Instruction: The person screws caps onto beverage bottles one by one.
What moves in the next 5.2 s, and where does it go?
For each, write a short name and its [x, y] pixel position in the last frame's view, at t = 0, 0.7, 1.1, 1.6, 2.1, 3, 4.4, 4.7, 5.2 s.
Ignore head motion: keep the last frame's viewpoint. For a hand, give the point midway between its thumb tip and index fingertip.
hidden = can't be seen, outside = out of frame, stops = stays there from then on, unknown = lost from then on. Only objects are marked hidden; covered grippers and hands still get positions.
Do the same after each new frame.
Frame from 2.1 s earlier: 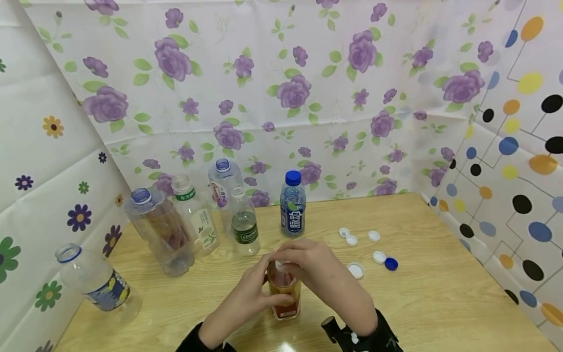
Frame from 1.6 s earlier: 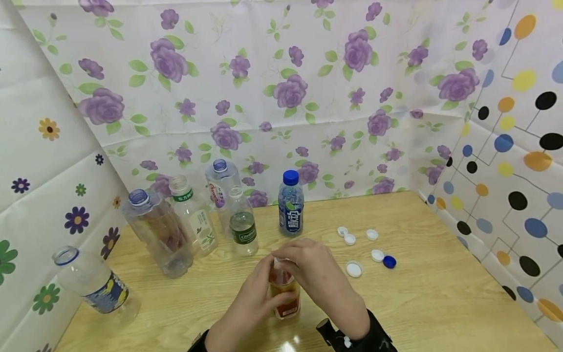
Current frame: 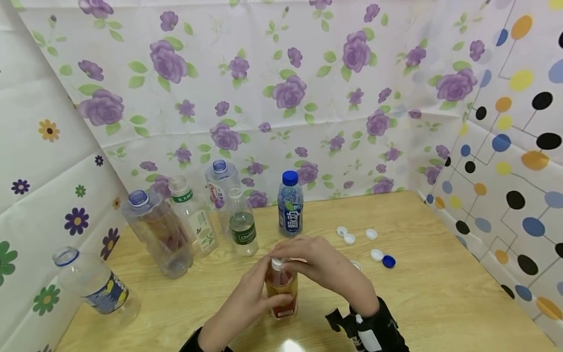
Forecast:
amber tea bottle with red and yellow label: [281, 288] [268, 273] [271, 243] [276, 240] [279, 241] [271, 240] stops
white tea bottle cap: [278, 262] [271, 242] [277, 212] [281, 209] [287, 211] stops
left hand: [284, 268] [278, 251] [282, 223] [286, 221] [288, 222] [265, 240] [238, 210] [239, 212] [242, 214]
right hand: [273, 260] [325, 229] [339, 228] [335, 230] [335, 230] [370, 221] [359, 231] stops

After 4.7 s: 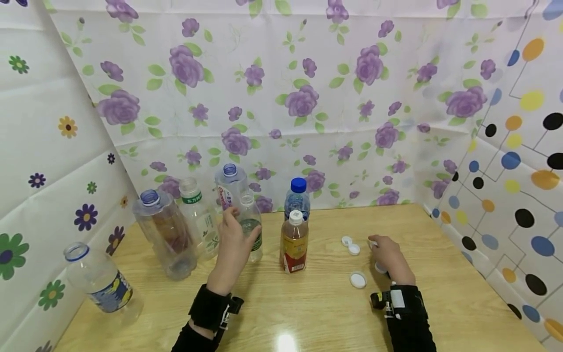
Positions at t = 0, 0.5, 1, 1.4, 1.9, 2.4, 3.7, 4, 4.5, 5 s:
small clear bottle with dark green label: [251, 230] [252, 236] [272, 268] [284, 277] [285, 280] [290, 278] stops
white cap with green logo: [374, 243] [374, 246] [375, 249] [373, 246] [357, 220] [315, 228] [292, 237] stops
left hand: [246, 216] [250, 218] [278, 248] [291, 255] [296, 256] stops
right hand: [366, 240] [365, 241] [367, 248] [364, 243] [346, 217] [308, 227] [288, 241] [288, 243] [291, 245] [292, 246]

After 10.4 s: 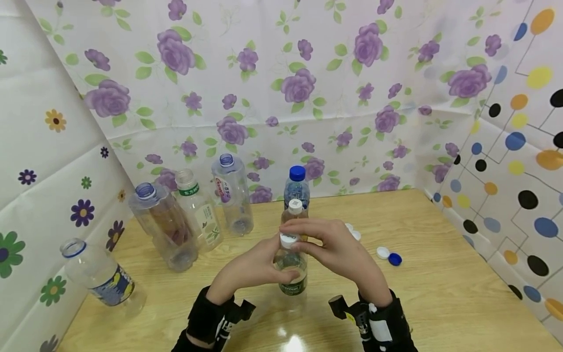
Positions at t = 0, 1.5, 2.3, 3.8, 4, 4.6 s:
small clear bottle with dark green label: [292, 270] [293, 273] [291, 272] [263, 226] stops
white cap with green logo: [289, 240] [289, 244] [287, 241] [261, 192] stops
left hand: [297, 243] [300, 249] [295, 246] [261, 213] [262, 215] [257, 216]
right hand: [284, 238] [286, 243] [282, 241] [347, 217] [358, 217] [358, 219]

